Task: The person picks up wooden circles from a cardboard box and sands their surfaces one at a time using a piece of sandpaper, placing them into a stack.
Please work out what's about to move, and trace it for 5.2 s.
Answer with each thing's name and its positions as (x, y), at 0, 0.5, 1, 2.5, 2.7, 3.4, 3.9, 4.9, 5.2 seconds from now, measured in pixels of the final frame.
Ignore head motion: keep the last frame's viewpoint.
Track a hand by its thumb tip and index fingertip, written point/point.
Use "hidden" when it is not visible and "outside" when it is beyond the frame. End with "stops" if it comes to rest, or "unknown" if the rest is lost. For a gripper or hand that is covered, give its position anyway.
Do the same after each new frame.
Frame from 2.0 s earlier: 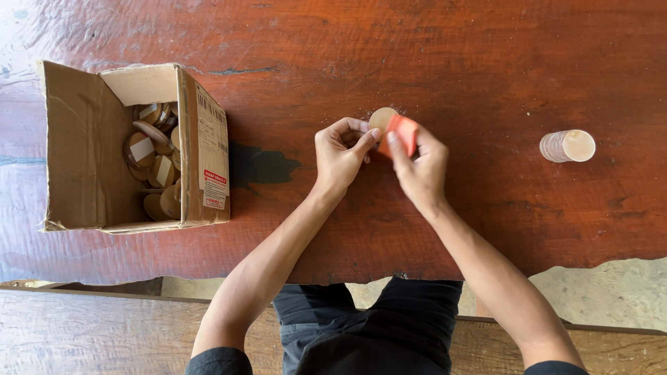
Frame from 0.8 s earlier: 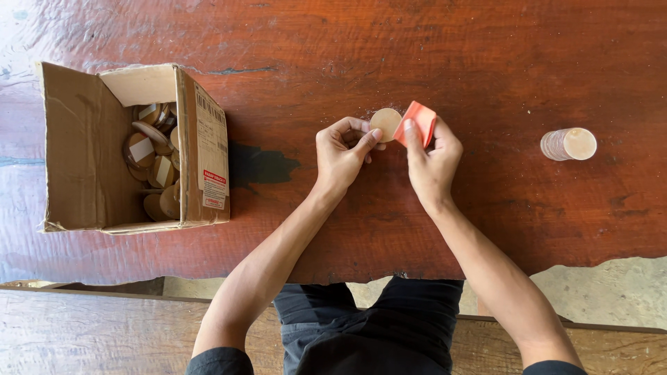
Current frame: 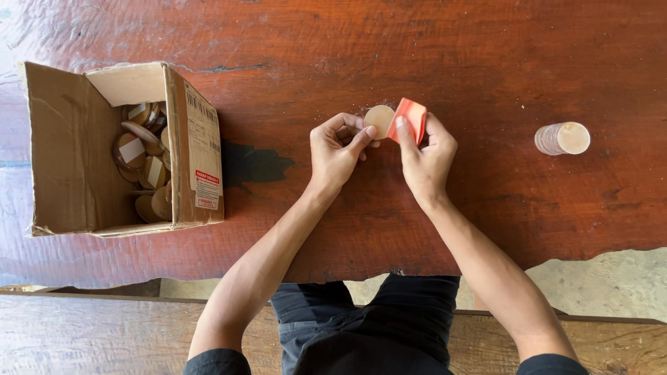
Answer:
folded orange sandpaper: (409, 120) (409, 119) (408, 121) (392, 129) (411, 118) (392, 127) (391, 126) (411, 116) (393, 123)
right hand: (399, 120)/(404, 140) (401, 119)/(405, 140) (400, 120)/(402, 138) (384, 128)/(394, 148) (399, 119)/(404, 140) (386, 126)/(397, 145) (382, 126)/(394, 146) (399, 118)/(411, 140) (384, 124)/(402, 143)

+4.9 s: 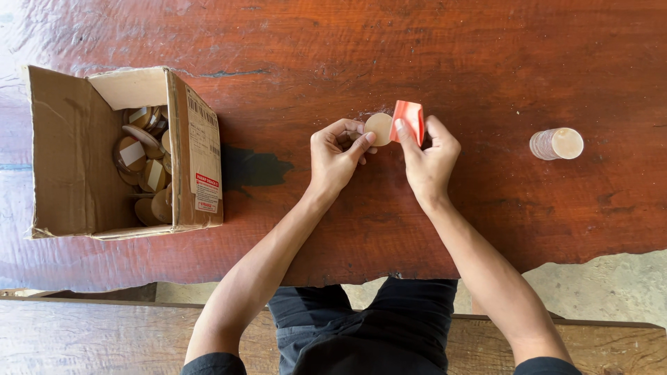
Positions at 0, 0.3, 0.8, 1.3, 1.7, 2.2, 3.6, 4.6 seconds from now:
round wooden disc: (379, 129) (372, 126) (375, 128) (379, 130) (375, 130) (380, 131) (381, 134) (380, 144)
folded orange sandpaper: (409, 121) (391, 128) (395, 127) (404, 123) (396, 125) (405, 121) (406, 122) (390, 128)
right hand: (397, 123)/(409, 145) (382, 129)/(399, 148) (386, 127)/(400, 137) (393, 124)/(405, 136) (388, 125)/(400, 136) (394, 123)/(406, 134) (397, 121)/(408, 133) (385, 125)/(398, 136)

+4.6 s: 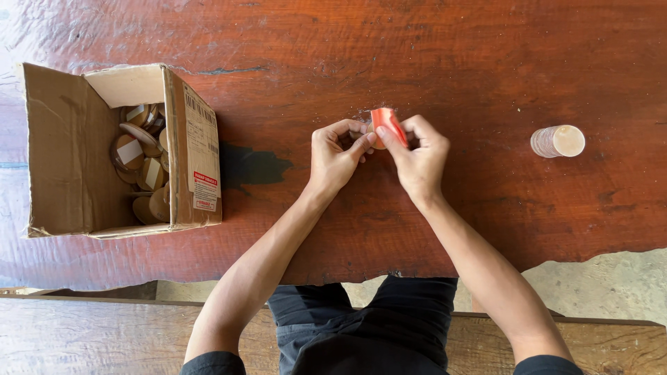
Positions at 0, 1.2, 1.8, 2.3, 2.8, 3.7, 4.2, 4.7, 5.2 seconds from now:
folded orange sandpaper: (389, 125) (407, 117) (386, 126) (393, 120) (403, 115) (402, 117) (399, 119) (387, 126) (383, 130)
right hand: (383, 122)/(396, 133) (398, 118)/(409, 130) (375, 126)/(389, 134) (386, 120)/(399, 132) (393, 118)/(405, 129) (394, 119)/(405, 128) (391, 119)/(403, 129) (381, 127)/(394, 136) (376, 129)/(389, 138)

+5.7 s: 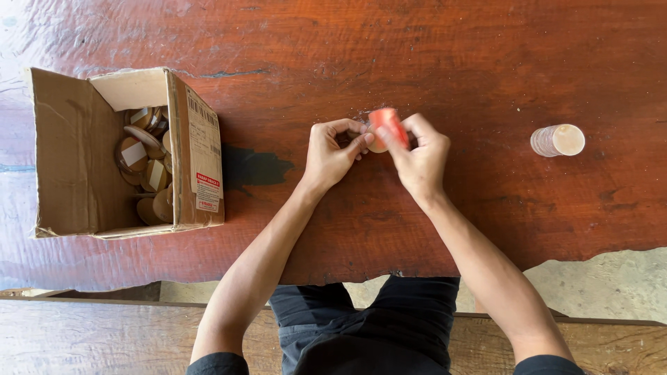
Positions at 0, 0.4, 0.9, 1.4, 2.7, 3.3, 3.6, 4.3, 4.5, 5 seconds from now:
round wooden disc: (376, 142) (368, 136) (371, 126) (372, 125) (369, 120) (475, 132) (579, 143) hidden hidden hidden
folded orange sandpaper: (389, 125) (383, 131) (391, 129) (397, 126) (389, 131) (405, 113) (405, 118) stops
left hand: (371, 135)/(370, 134) (369, 131)/(368, 131) (366, 128)/(364, 128) (364, 126)/(364, 126) (361, 123)/(359, 124) (448, 136)/(467, 118) (551, 144)/(556, 141) (586, 153)/(609, 140) (580, 162)/(602, 147) (567, 160)/(597, 147)
right hand: (383, 125)/(395, 136) (376, 130)/(390, 142) (380, 129)/(391, 141) (387, 126)/(397, 140) (380, 130)/(389, 145) (403, 116)/(411, 131) (404, 120)/(418, 140) stops

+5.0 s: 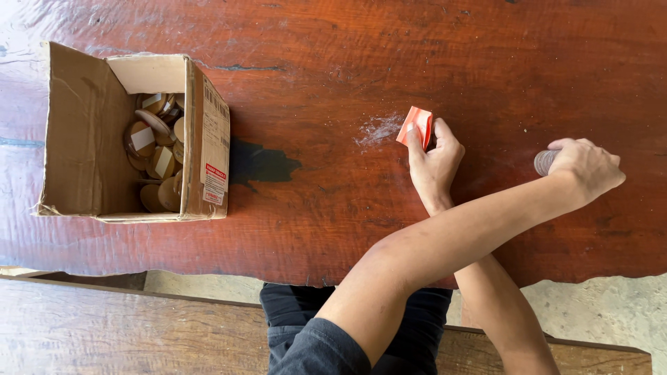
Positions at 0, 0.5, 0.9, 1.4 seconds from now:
left hand: (568, 179)/(598, 169) (520, 215)/(545, 174) (151, 149)/(171, 130) (170, 169)/(164, 158)
right hand: (416, 126)/(429, 150) (411, 130)/(421, 136) (415, 126)/(421, 147) (414, 125)/(421, 142)

